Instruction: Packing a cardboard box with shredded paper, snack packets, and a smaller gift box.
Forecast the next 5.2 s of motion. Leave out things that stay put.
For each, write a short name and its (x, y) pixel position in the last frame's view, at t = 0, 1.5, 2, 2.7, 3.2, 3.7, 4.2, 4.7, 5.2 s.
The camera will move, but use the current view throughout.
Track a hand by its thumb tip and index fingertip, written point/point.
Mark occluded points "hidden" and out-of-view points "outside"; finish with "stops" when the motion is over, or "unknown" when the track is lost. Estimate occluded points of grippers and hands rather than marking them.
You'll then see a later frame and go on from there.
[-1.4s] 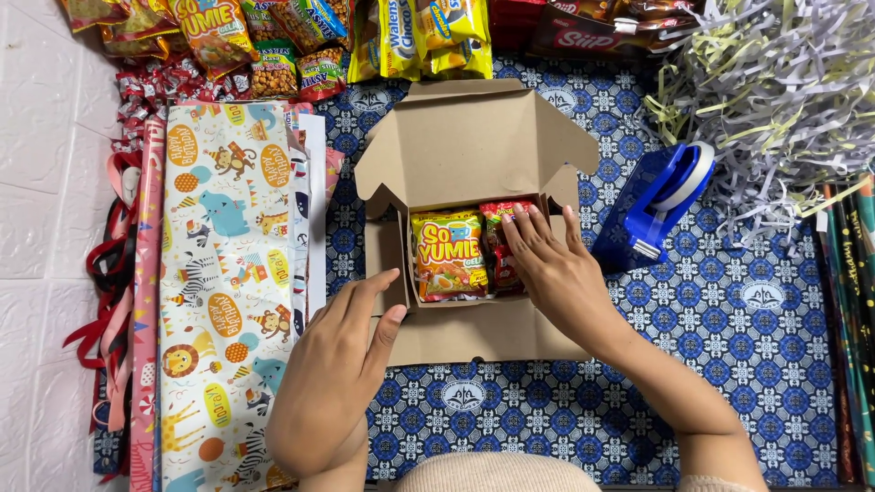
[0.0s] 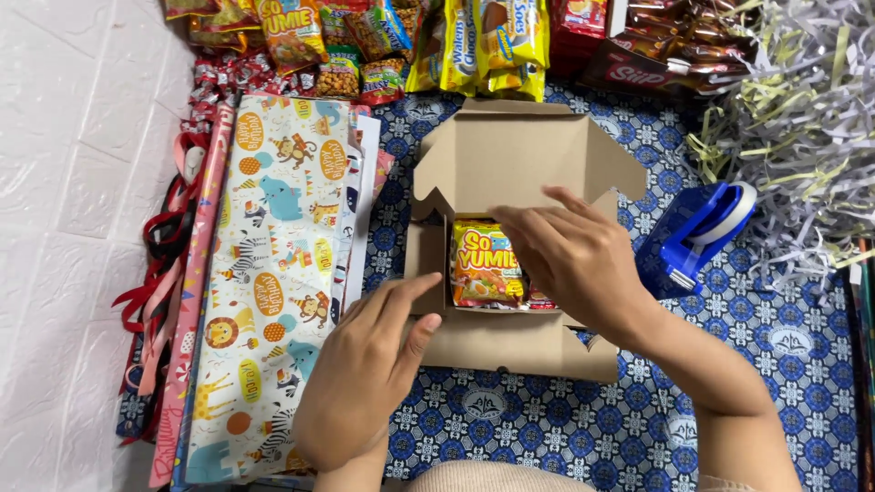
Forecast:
bunch of small red-and-white wrapped candies: hidden (248, 66) (208, 20) (489, 259) (488, 257) (483, 254) (484, 251) (497, 247) (497, 247)
left hand: (436, 324)/(437, 282) (280, 382)/(307, 320) (285, 372)/(327, 313) (403, 329)/(410, 289) (420, 310)/(423, 277) (428, 309)/(429, 276) (431, 310)/(434, 276) outside outside
right hand: (504, 227)/(491, 211) (265, 72)/(256, 73) (199, 22)/(209, 24) (494, 264)/(490, 256) (533, 259)/(503, 248) (491, 273)/(486, 249) (493, 281)/(485, 257) (415, 351)/(391, 354) (434, 404)/(389, 393)

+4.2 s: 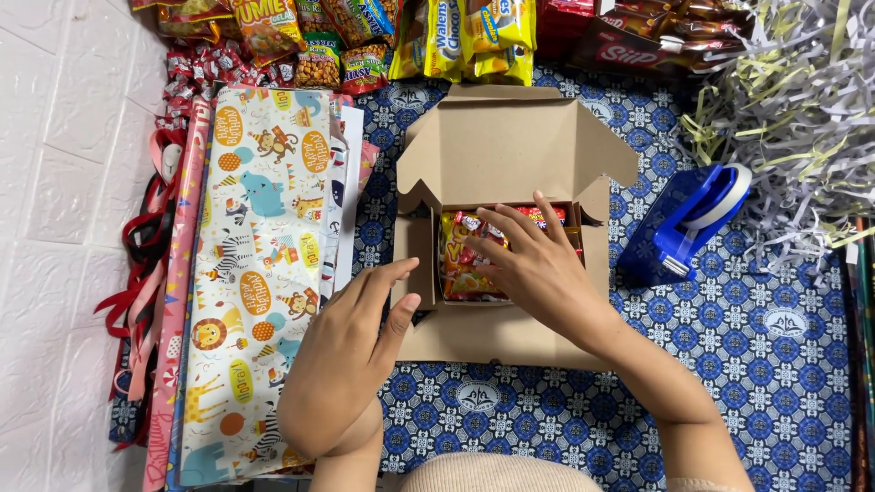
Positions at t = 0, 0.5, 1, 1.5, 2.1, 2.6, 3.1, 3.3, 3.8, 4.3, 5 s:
small kraft gift box with floral-printed lid: (507, 247) (507, 247) (507, 247) (507, 247) (507, 247) (508, 230) (514, 209) (517, 209) (518, 216) (521, 219) (523, 221)
left hand: (412, 300)/(416, 264) (689, 480)/(689, 476) outside (446, 190)/(454, 161) (406, 186)/(411, 178) (409, 176)/(424, 167) (381, 162)/(422, 144) (386, 162)/(430, 163) (390, 169)/(432, 183) (386, 173)/(431, 203) (390, 177)/(434, 211)
right hand: (481, 267)/(472, 243) (400, 342)/(375, 345) (417, 396)/(372, 385) (655, 187)/(645, 162) (636, 180)/(594, 168) (601, 188)/(572, 163) (631, 171)/(601, 148) (632, 174)/(603, 147) (622, 198)/(606, 152) (614, 202)/(588, 151) (617, 213)/(582, 173)

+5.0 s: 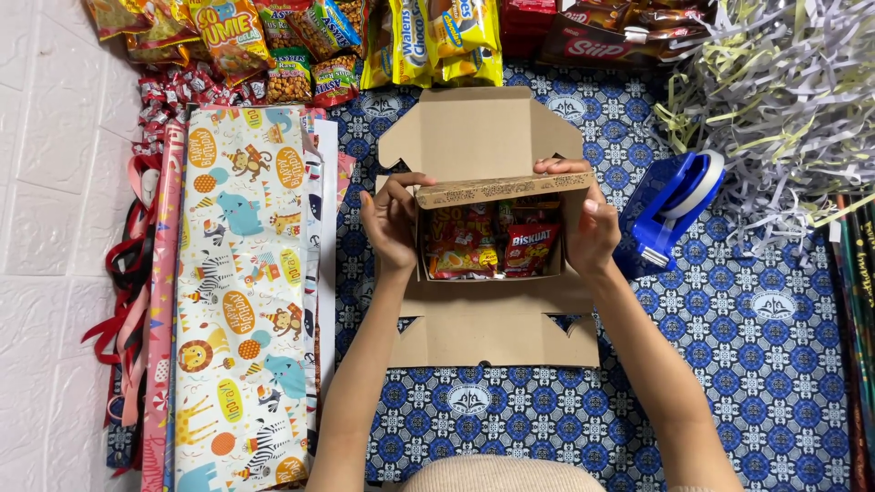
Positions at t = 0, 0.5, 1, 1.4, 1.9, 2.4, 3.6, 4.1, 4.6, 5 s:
right hand: (588, 212)/(552, 173) (586, 215)/(552, 177) (587, 212)/(553, 176) (586, 212)/(552, 176) (583, 221)/(557, 177) (377, 387)/(377, 362) unknown

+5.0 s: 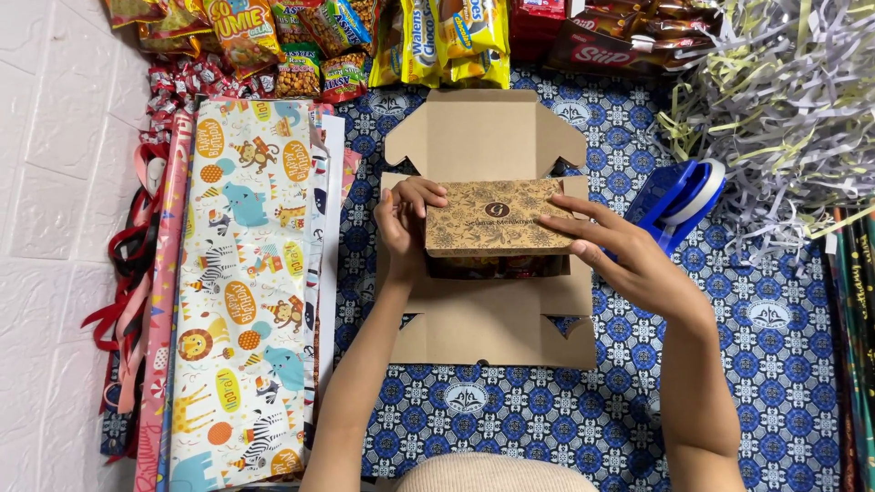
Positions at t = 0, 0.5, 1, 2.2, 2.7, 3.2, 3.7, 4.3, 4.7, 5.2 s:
left hand: (385, 188)/(419, 221) (386, 191)/(429, 218) (385, 194)/(426, 224) (380, 182)/(430, 171) (375, 183)/(428, 168) (349, 208)/(378, 178) (384, 219)/(412, 186) stops
right hand: (568, 240)/(539, 218) (569, 247)/(535, 223) (554, 268)/(530, 229) (437, 259)/(425, 257) (437, 274)/(411, 260) (434, 285)/(443, 288) (443, 273)/(438, 279) (460, 302)/(445, 299) stops

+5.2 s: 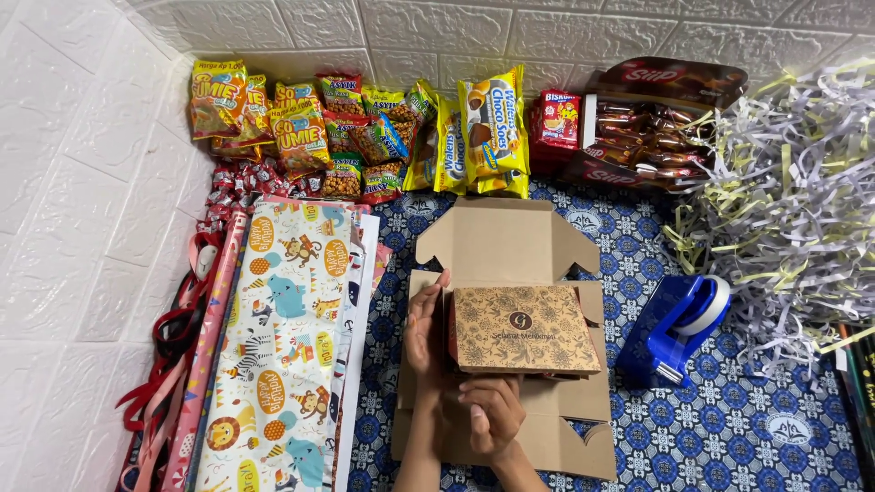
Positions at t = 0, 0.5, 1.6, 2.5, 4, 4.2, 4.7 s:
right hand: (479, 405)/(464, 400) (463, 379)/(471, 376) (439, 345)/(464, 375) (431, 331)/(458, 349) (428, 337)/(458, 363) (426, 337)/(457, 365) (443, 344)/(475, 371)

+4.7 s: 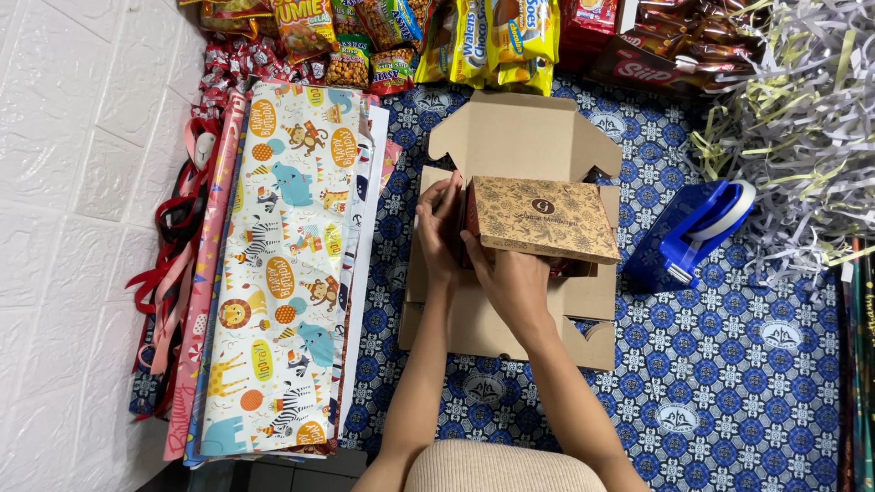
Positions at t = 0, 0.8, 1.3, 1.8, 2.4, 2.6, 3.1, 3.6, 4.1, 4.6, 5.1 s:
small kraft gift box with floral-printed lid: (539, 225) (547, 224) (554, 221) (555, 223) (556, 222) (555, 223) (555, 219) (556, 221) (557, 220) (556, 223) (549, 226)
left hand: (417, 206)/(451, 183) (439, 265)/(462, 256) (450, 269)/(471, 269) (453, 273)/(473, 270) (468, 267)/(479, 259) (471, 268)/(480, 255) (455, 261)/(466, 247) (455, 260)/(470, 247) (457, 262)/(471, 249) (462, 261)/(472, 238) (484, 259)/(496, 217)
right hand: (458, 232)/(488, 263) (490, 242)/(511, 264) (495, 241)/(514, 261) (495, 246)/(515, 286) (496, 245)/(510, 271) (494, 246)/(513, 272) (493, 244)/(511, 260) (480, 250)/(502, 266) (477, 249)/(499, 268) (653, 264)/(654, 242) (594, 256)/(624, 200)

